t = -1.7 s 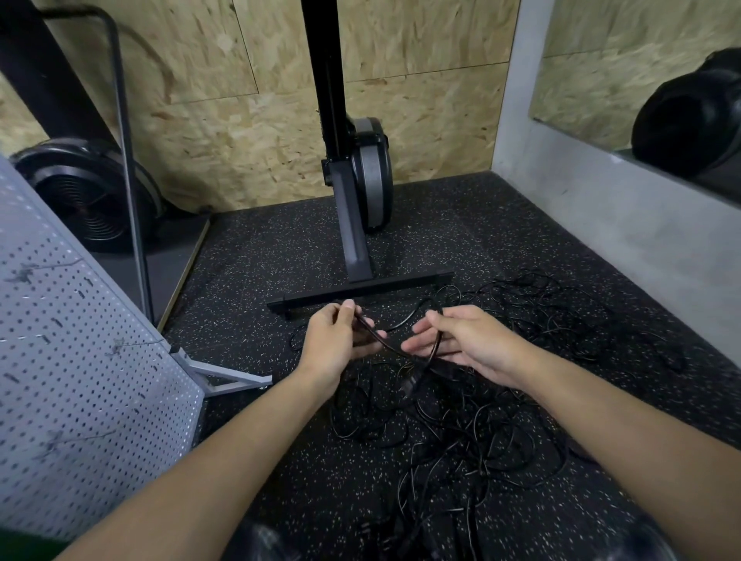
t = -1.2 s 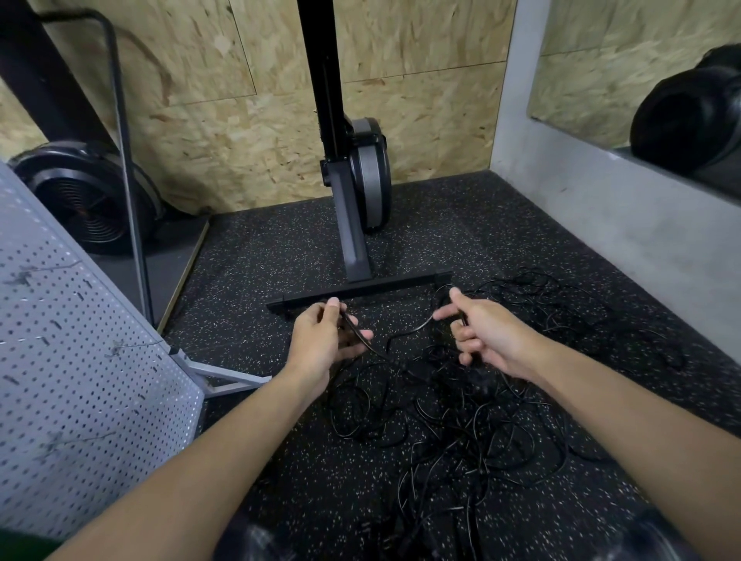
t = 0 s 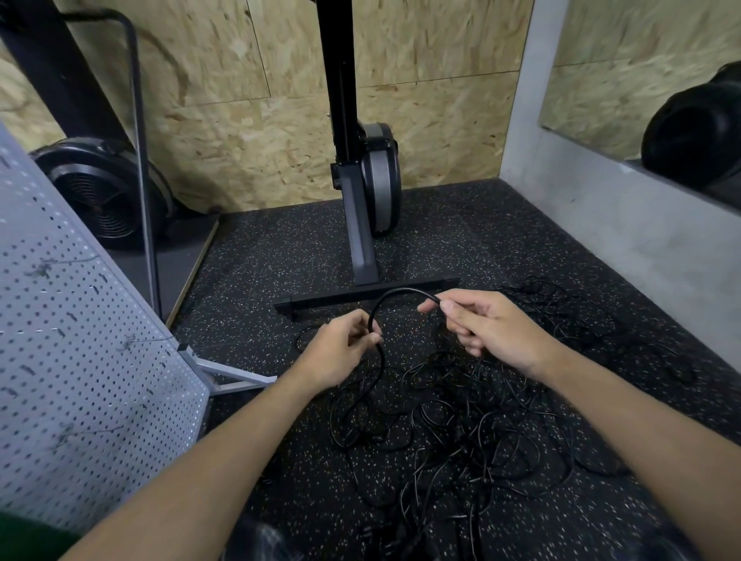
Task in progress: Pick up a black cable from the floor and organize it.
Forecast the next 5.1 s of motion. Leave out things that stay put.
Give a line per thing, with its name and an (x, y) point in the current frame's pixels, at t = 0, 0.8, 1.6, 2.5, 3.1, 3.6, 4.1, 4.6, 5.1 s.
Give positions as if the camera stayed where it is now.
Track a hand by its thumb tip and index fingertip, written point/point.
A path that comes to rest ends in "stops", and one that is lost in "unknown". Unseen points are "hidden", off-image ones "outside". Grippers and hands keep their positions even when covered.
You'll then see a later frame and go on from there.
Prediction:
black power cable: (388, 303) (396, 302) (402, 306) (427, 323) (416, 336) (414, 333) (416, 342) (415, 315) (405, 327)
left hand: (376, 336)/(378, 338) (357, 284)/(363, 273) (365, 290)/(369, 284) (421, 333)/(420, 313) (408, 325)/(402, 317) (405, 361)/(397, 307) (400, 347)/(393, 330) (372, 324)/(383, 329) (371, 308)/(386, 306)
right hand: (444, 304)/(420, 309) (396, 338)/(390, 349) (416, 319)/(412, 343) (438, 317)/(444, 318) (424, 355)/(430, 371) (435, 335)/(441, 357) (432, 359)/(427, 368) (437, 328)/(438, 347) (410, 337)/(390, 351)

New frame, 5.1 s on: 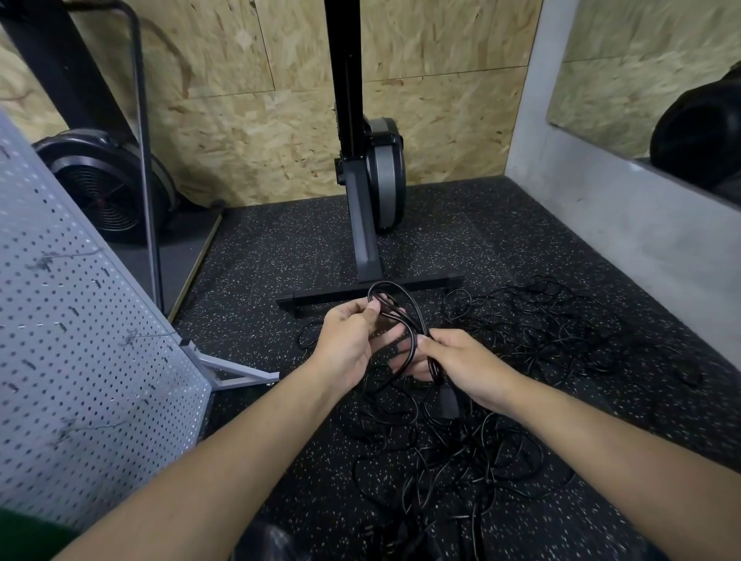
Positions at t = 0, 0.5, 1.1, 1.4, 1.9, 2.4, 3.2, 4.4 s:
black power cable: (411, 326) (420, 307) (465, 292) (444, 328) (434, 336) (419, 334) (432, 321) (403, 327)
left hand: (377, 307)/(391, 305) (390, 308)/(395, 301) (440, 380)/(431, 388) (447, 341)/(434, 331) (431, 325)/(408, 316) (410, 335)/(412, 309) (404, 336)/(406, 322) (376, 322)/(385, 312)
right hand: (416, 336)/(395, 350) (422, 319)/(416, 337) (465, 298)/(463, 308) (451, 327)/(448, 342) (426, 348)/(428, 349) (421, 344)/(430, 361) (446, 333)/(454, 349) (405, 353)/(401, 361)

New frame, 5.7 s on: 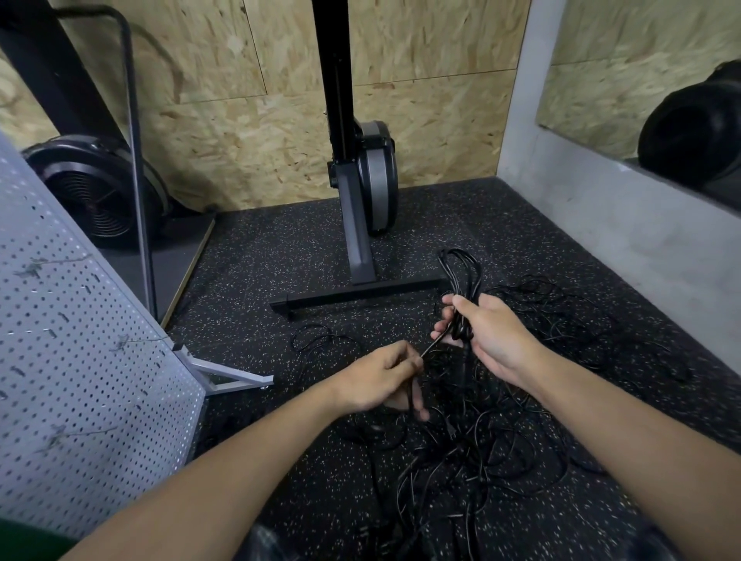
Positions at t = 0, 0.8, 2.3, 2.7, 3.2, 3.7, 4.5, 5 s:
black power cable: (461, 298) (444, 312) (424, 348) (441, 318) (433, 308) (428, 310) (418, 323) (431, 298)
left hand: (420, 360)/(417, 372) (434, 353)/(422, 340) (409, 366)/(406, 327) (384, 325)/(388, 328) (386, 328)/(369, 348) (383, 317)/(387, 326) (385, 305)/(398, 302) (392, 309)/(410, 312)
right hand: (453, 298)/(441, 303) (444, 313)/(445, 320) (425, 359)/(435, 377) (439, 325)/(448, 345) (428, 321)/(428, 339) (424, 321)/(417, 340) (413, 336)/(418, 354) (420, 312)/(417, 326)

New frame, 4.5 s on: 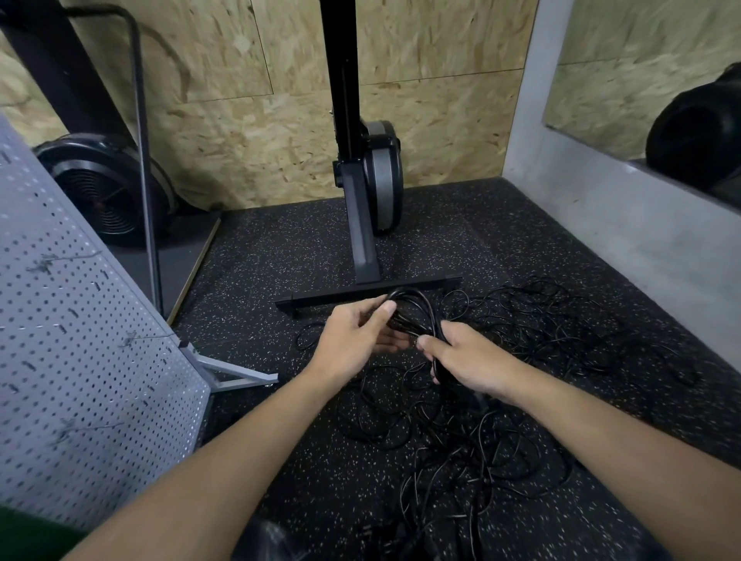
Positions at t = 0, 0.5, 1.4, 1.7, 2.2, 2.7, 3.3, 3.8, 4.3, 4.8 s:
black power cable: (424, 323) (437, 298) (423, 331) (415, 334) (428, 327) (424, 385) (454, 294) (446, 310) (423, 372) (438, 300)
left hand: (391, 304)/(403, 301) (397, 309)/(415, 312) (412, 327)/(407, 321) (405, 321)/(391, 314) (379, 310)/(384, 310) (422, 319)/(418, 314) (427, 323)/(448, 340) (443, 329)/(430, 342) (415, 342)/(401, 338) (412, 320)/(425, 339)
right hand: (418, 336)/(424, 354) (426, 311)/(422, 325) (422, 335)/(432, 331) (410, 353)/(435, 363) (430, 333)/(433, 355) (421, 400)/(440, 415) (458, 303)/(474, 322) (452, 317)/(455, 296) (437, 381)/(409, 364) (443, 317)/(435, 296)

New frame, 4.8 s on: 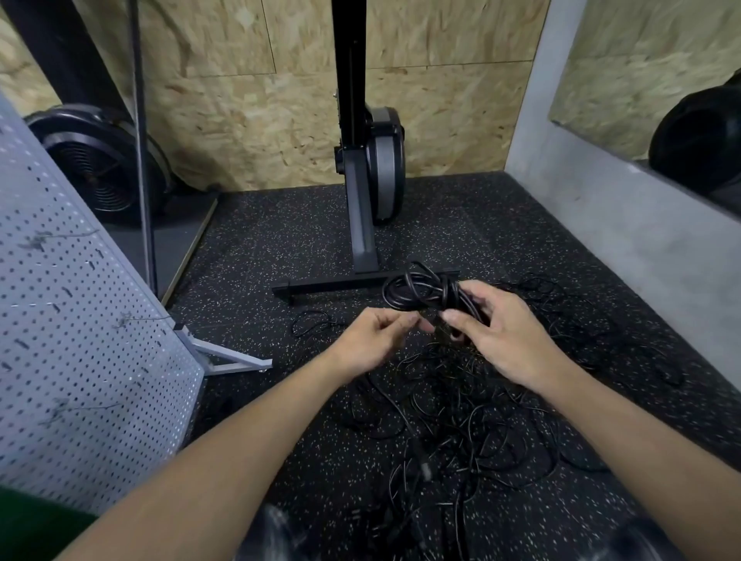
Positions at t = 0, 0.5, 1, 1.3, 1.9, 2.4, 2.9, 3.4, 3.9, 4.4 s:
black power cable: (440, 295) (453, 310) (409, 338) (435, 298) (436, 317) (425, 352) (440, 296) (452, 293) (444, 301) (446, 292)
left hand: (413, 314)/(425, 333) (446, 323)/(439, 327) (396, 297)/(394, 309) (423, 325)/(428, 343) (418, 368)/(422, 364) (416, 317)/(411, 313) (423, 316)/(422, 341) (448, 321)/(439, 304) (426, 298)/(410, 292) (421, 285)/(418, 284)
right hand: (445, 312)/(437, 292) (460, 322)/(451, 286) (418, 357)/(396, 317) (442, 313)/(439, 266) (462, 337)/(441, 286) (437, 366)/(412, 324) (445, 316)/(439, 273) (457, 311)/(461, 267) (445, 323)/(445, 282) (448, 312)/(450, 269)

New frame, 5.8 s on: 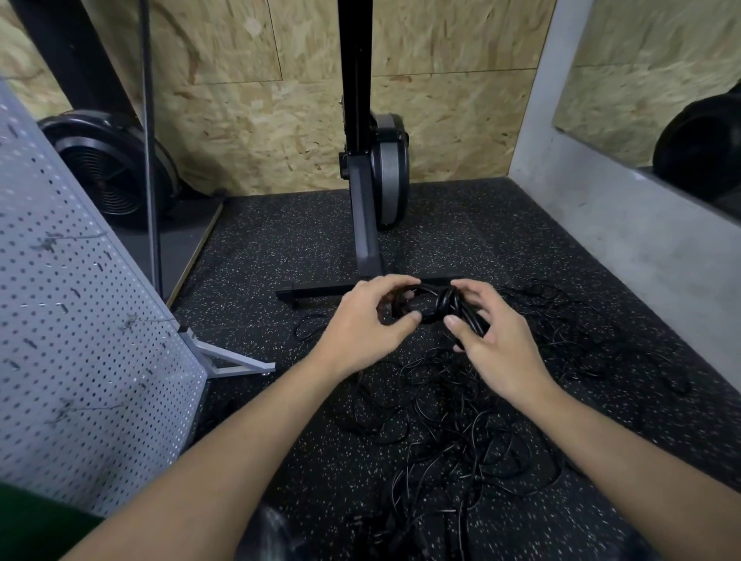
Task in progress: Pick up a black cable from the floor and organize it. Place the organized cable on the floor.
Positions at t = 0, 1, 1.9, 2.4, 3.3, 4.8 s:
black power cable: (442, 304) (395, 342) (302, 367) (244, 413) (251, 435) (251, 435)
left hand: (411, 312)/(420, 282) (366, 366)/(379, 320) (271, 388)/(259, 375) (225, 414)/(211, 435) (294, 443)/(292, 421) (392, 553)/(400, 506)
right hand: (447, 320)/(448, 285) (397, 385)/(392, 337) (319, 403)/(320, 347) (308, 416)/(305, 381) (371, 464)/(369, 441) (449, 558)/(472, 540)

